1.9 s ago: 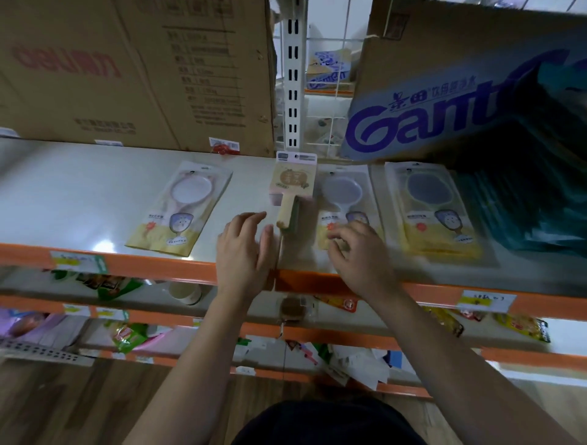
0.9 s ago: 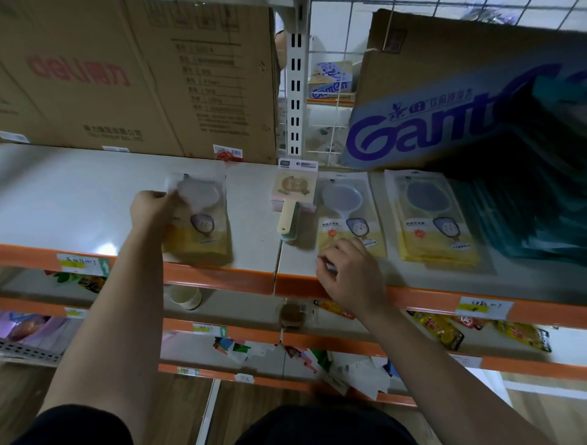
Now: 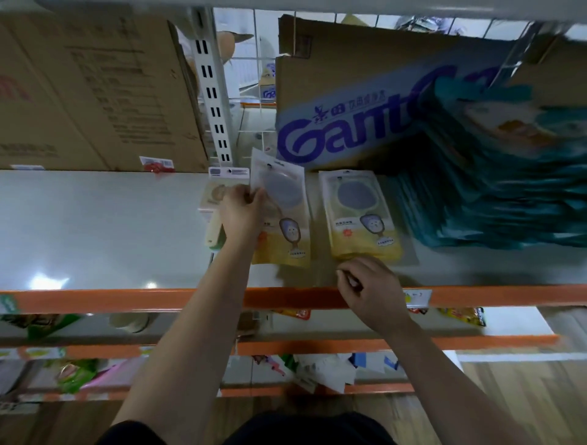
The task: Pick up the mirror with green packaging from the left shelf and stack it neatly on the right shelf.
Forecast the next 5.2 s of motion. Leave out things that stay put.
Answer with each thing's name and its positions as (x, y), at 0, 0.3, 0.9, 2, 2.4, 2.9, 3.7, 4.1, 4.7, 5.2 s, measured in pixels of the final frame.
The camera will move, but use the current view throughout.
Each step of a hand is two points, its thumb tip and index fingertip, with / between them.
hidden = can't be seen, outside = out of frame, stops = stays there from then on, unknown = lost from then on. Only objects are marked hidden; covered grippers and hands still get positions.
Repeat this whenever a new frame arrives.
pink round hand mirror in yellow packet: (280, 210) (286, 215) (294, 214) (295, 216) (286, 212) stops
stack of square cartoon hand mirrors: (216, 200) (216, 200) (216, 200) (216, 200) (216, 200) (222, 195) (216, 188) (218, 187) (221, 190) (214, 190)
left hand: (261, 188)/(263, 196) (270, 197)/(267, 204) (277, 195)/(273, 202) (280, 212)/(270, 195) (209, 199)/(195, 186) (208, 200)/(215, 201) (196, 198)/(207, 196) (201, 207)/(205, 194) (198, 205)/(195, 199) (208, 239)/(213, 219)
right hand: (342, 273)/(341, 272) (343, 268)/(342, 274) (343, 267)/(342, 275) (341, 257)/(335, 258) (294, 219)/(286, 216) (237, 197)/(233, 199) (226, 197)/(225, 186) (230, 206)/(224, 183) (238, 206)/(241, 178) (213, 229)/(213, 214)

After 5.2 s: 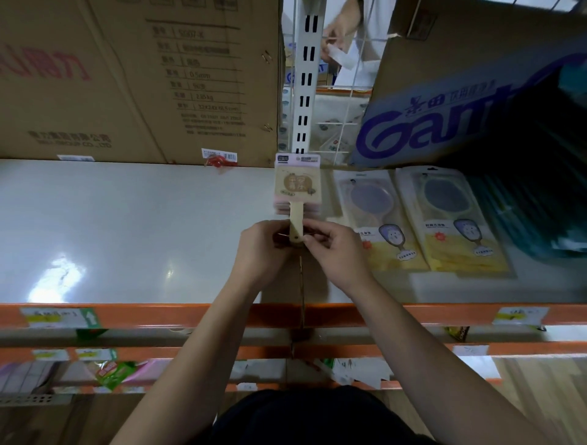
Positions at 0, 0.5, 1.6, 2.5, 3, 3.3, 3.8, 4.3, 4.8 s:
pink round hand mirror in yellow packet: (378, 218) (378, 218) (363, 210) stops
stack of green round mirrors in yellow packets: (452, 218) (452, 218) (452, 218) (451, 215) (445, 215) (448, 210) (462, 208) (461, 208) (465, 211)
left hand: (299, 246)/(303, 224) (301, 241)/(301, 220) (367, 214)/(359, 205) (398, 195)/(391, 181) (447, 202)/(416, 191) (454, 193)/(417, 185) (450, 256)/(428, 203) (438, 256)/(429, 197) (542, 201)/(524, 194)
right hand: (304, 236)/(300, 218) (308, 237)/(300, 220) (378, 215)/(379, 195) (449, 194)/(443, 178) (475, 209)/(466, 200) (474, 206)/(466, 190) (479, 258)/(485, 224) (480, 261)/(487, 226) outside

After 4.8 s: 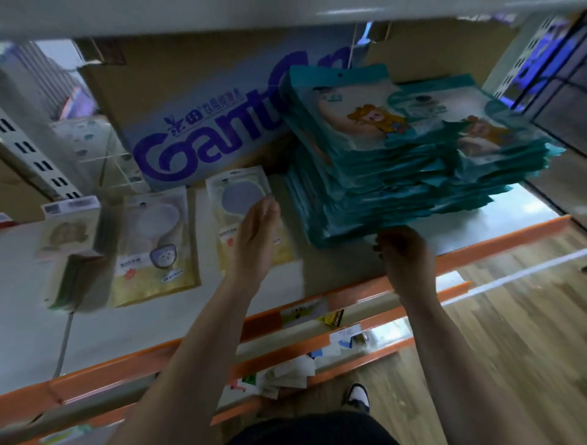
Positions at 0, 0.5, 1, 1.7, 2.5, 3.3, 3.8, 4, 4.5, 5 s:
tall stack of teal cartoon packets: (358, 156) (358, 156) (350, 152) (342, 154) (352, 150) (364, 150) stops
shorter stack of teal cartoon packets: (477, 147) (477, 147) (477, 147) (477, 147) (477, 147) (477, 147) (477, 147) (477, 147) (478, 141) (488, 139)
left hand: (275, 204)/(278, 196) (309, 181)/(337, 174) (313, 188)/(328, 182) (295, 168)/(321, 162) (305, 117)/(327, 118) (295, 166)/(318, 164) (464, 143)/(447, 114) (498, 158)/(489, 162) (415, 175)/(413, 169) (428, 145)/(446, 140)
right hand: (383, 241)/(375, 236) (429, 208)/(414, 206) (411, 190)/(380, 196) (409, 177)/(381, 177) (422, 131)/(396, 125) (436, 159)/(422, 147) (516, 175)/(510, 167) (562, 160)/(559, 152) (518, 135)/(487, 141) (536, 112)/(489, 123)

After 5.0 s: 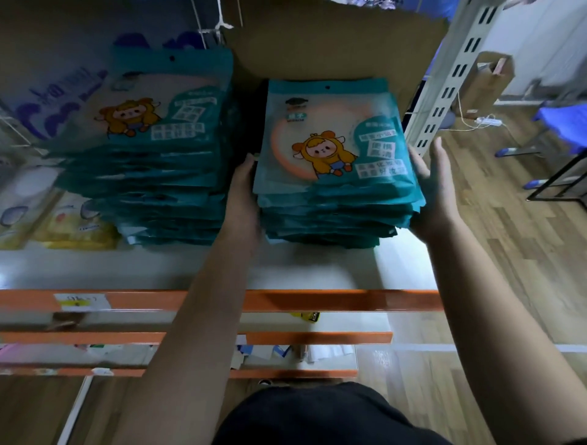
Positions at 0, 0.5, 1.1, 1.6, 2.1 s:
left hand: (249, 159)/(283, 156) (250, 136)/(284, 147) (265, 192)/(282, 186) (263, 143)/(263, 127) (254, 178)/(276, 175)
right hand: (430, 142)/(385, 146) (399, 127)/(365, 140) (377, 173)/(364, 175) (405, 140)/(392, 118) (420, 175)/(380, 177)

